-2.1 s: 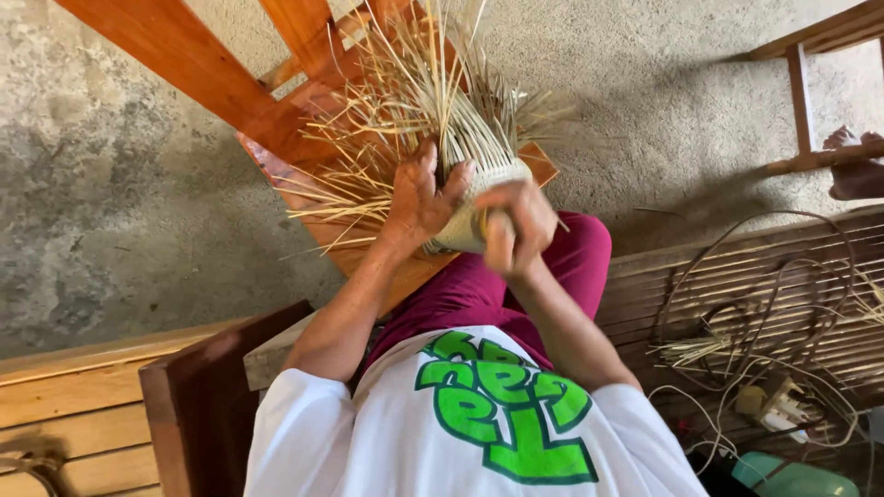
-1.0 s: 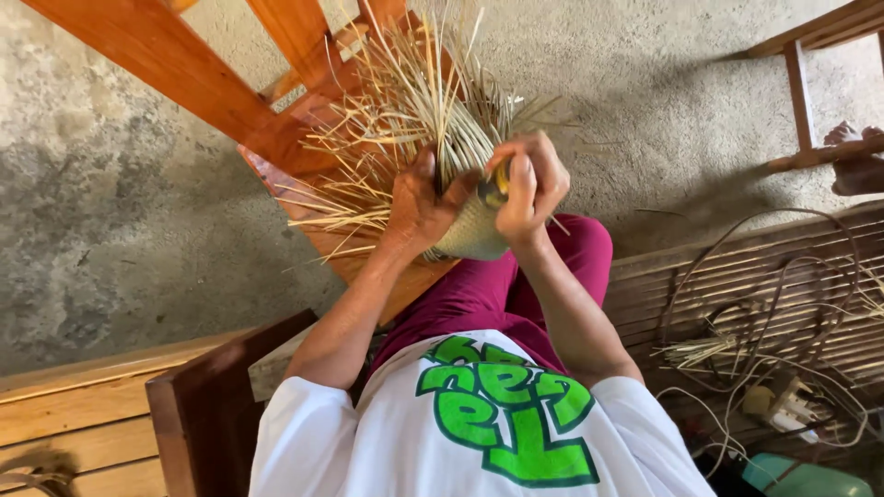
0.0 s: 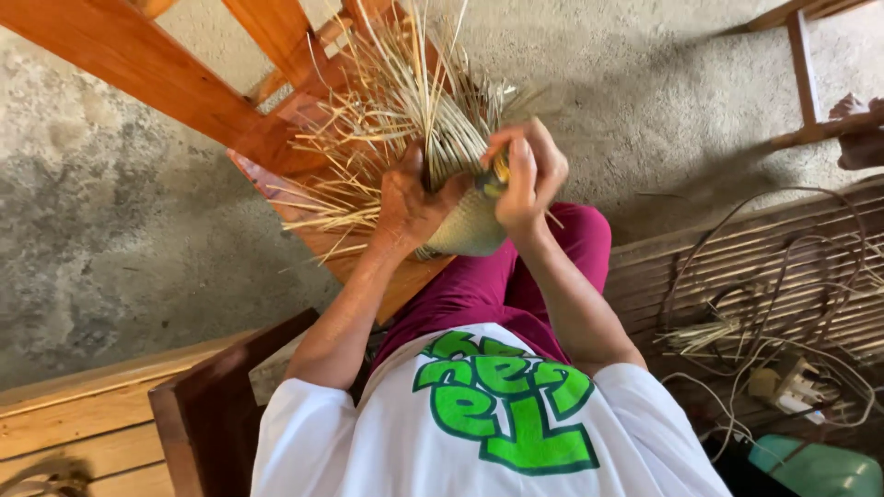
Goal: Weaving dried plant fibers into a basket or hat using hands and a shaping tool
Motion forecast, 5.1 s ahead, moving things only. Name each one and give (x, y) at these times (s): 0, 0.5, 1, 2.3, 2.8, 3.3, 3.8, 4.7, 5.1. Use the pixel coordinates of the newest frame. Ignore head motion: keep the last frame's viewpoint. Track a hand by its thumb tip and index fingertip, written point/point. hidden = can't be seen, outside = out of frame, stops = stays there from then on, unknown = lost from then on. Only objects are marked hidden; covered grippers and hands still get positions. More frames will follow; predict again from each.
shaping tool with black and yellow handle: (496, 174) (502, 169) (508, 170) (529, 197) (510, 221) (504, 223) (497, 235) (498, 262) (492, 226)
left hand: (473, 180)/(436, 146) (474, 181)/(439, 147) (477, 178)/(438, 140) (478, 183)/(442, 144) (470, 178)/(436, 142) (465, 168)/(442, 140) stops
right hand: (522, 150)/(490, 162) (528, 144)/(494, 162) (535, 150)/(499, 157) (554, 158)/(526, 168) (530, 195)/(504, 197) (523, 203)/(497, 203) (515, 223)/(492, 217) (508, 262)/(492, 245) (514, 215)/(490, 207)

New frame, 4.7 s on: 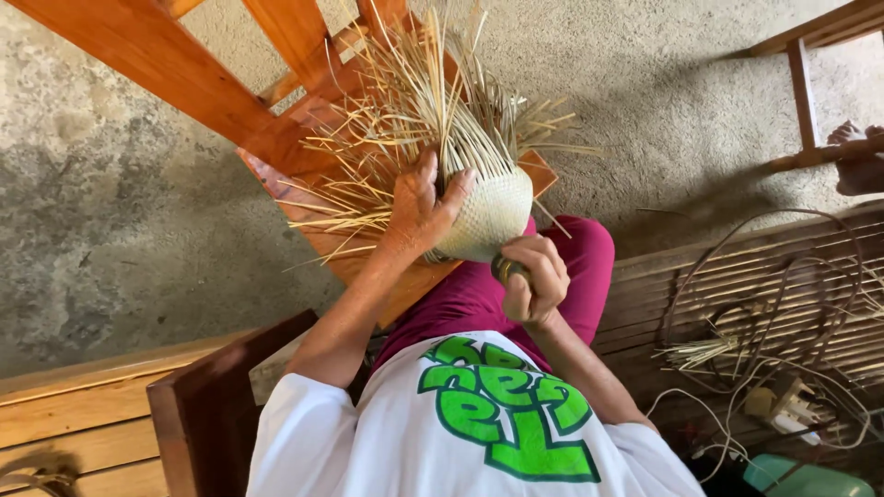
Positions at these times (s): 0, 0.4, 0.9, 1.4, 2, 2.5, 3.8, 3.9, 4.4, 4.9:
shaping tool with black and yellow handle: (507, 268) (504, 232) (499, 234) (507, 241) (519, 255) (528, 249) (517, 268) (515, 266) (547, 237) (489, 252)
left hand: (472, 179)/(449, 155) (471, 174)/(450, 152) (472, 175)/(450, 147) (472, 175)/(448, 144) (477, 172)/(454, 143) (471, 171)/(451, 145) (456, 268)/(436, 172) (462, 262)/(435, 172) (421, 222)/(417, 180) (436, 181)/(432, 175)
right hand: (518, 268)/(502, 250) (526, 221)/(502, 213) (515, 233)/(494, 216) (525, 237)/(502, 221) (532, 253)/(512, 233) (547, 244)/(523, 224) (522, 219)/(508, 227) (520, 218)/(504, 232) (515, 224)/(531, 203) (464, 246)/(477, 202)

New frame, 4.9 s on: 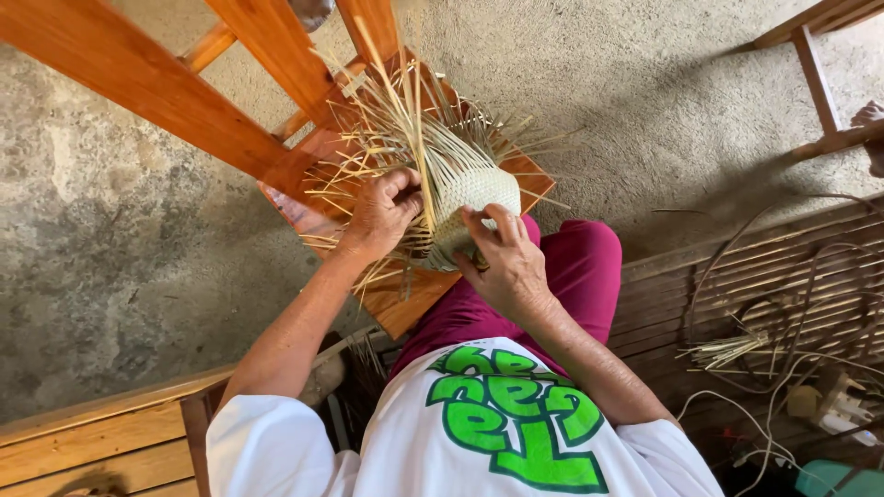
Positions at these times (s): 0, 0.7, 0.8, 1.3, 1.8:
left hand: (430, 196)/(426, 191) (431, 195)/(422, 195) (432, 195)/(425, 196) (426, 202)/(424, 203) (435, 221)/(424, 205)

